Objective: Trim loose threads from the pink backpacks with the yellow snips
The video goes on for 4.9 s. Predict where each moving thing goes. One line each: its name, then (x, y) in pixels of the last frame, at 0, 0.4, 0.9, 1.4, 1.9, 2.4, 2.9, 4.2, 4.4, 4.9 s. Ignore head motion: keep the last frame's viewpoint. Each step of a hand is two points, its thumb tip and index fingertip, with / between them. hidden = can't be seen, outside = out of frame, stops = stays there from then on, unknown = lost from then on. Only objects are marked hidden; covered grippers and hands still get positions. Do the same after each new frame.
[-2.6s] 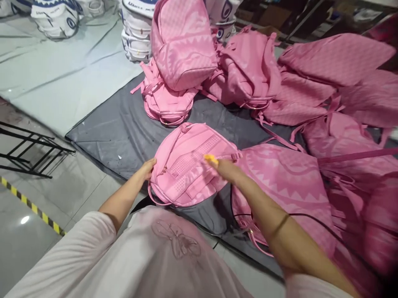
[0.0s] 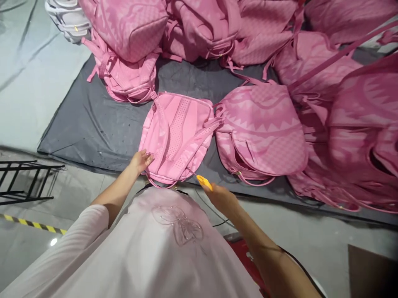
yellow corded thread trimmer: (205, 183) (185, 181) (195, 175) (195, 175) (196, 175) (197, 175) (196, 175) (203, 179) (204, 176) (207, 174)
pink shark-print backpack: (177, 137) (179, 139) (179, 137) (180, 135) (181, 134) (183, 133) (184, 131) (185, 133) (184, 135) (180, 128)
left hand: (145, 151)/(147, 151) (157, 146)/(160, 154) (153, 145)/(164, 153) (147, 143)/(160, 150) (154, 146)/(153, 149) (178, 159)/(179, 157) (177, 155)/(176, 157) (176, 157)/(178, 157) (176, 161)/(179, 159) (159, 146)/(160, 147)
right hand: (205, 190)/(203, 187) (186, 185)/(189, 186) (191, 177)/(198, 182) (193, 178)/(199, 183) (194, 179)/(201, 183) (195, 180)/(201, 183) (194, 180)/(200, 184) (201, 184)/(204, 186) (201, 182)/(205, 184) (201, 178)/(202, 180)

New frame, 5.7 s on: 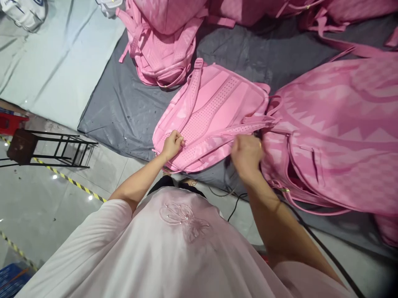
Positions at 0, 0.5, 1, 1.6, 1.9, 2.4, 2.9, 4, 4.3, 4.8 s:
yellow corded thread trimmer: (243, 173) (249, 167) (249, 167) (249, 167) (249, 167) (252, 171) (276, 194) (212, 177) (209, 171) (210, 169)
pink shark-print backpack: (210, 118) (206, 117) (208, 117) (208, 115) (205, 116) (206, 122) hidden (201, 121) (203, 117) (208, 112)
right hand: (231, 140)/(230, 138) (185, 143)/(184, 145) (185, 142)/(186, 144) (187, 142)/(187, 145) (196, 136)/(197, 139) (241, 177)/(249, 180) (253, 192)/(255, 184) (211, 186)/(218, 181) (208, 181)/(214, 177) (207, 174)/(213, 176)

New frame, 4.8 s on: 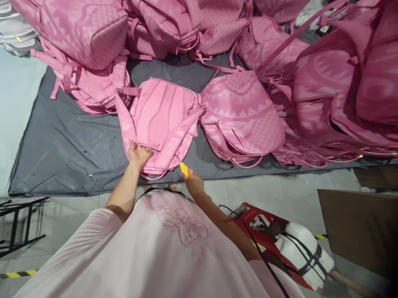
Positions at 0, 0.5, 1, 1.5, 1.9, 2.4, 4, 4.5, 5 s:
yellow corded thread trimmer: (184, 170) (189, 171) (182, 190) (186, 199) (190, 210) (194, 209) hidden hidden (206, 174)
pink shark-print backpack: (164, 126) (163, 123) (166, 120) (172, 134) (163, 126) hidden (180, 140) (172, 141) (172, 140)
left hand: (130, 139)/(143, 139) (128, 135)/(144, 134) (145, 130)/(153, 132) (167, 181)/(174, 168) (170, 163)/(174, 144) unknown
right hand: (184, 175)/(189, 174) (186, 176)/(190, 176) (179, 199)/(181, 198) unknown

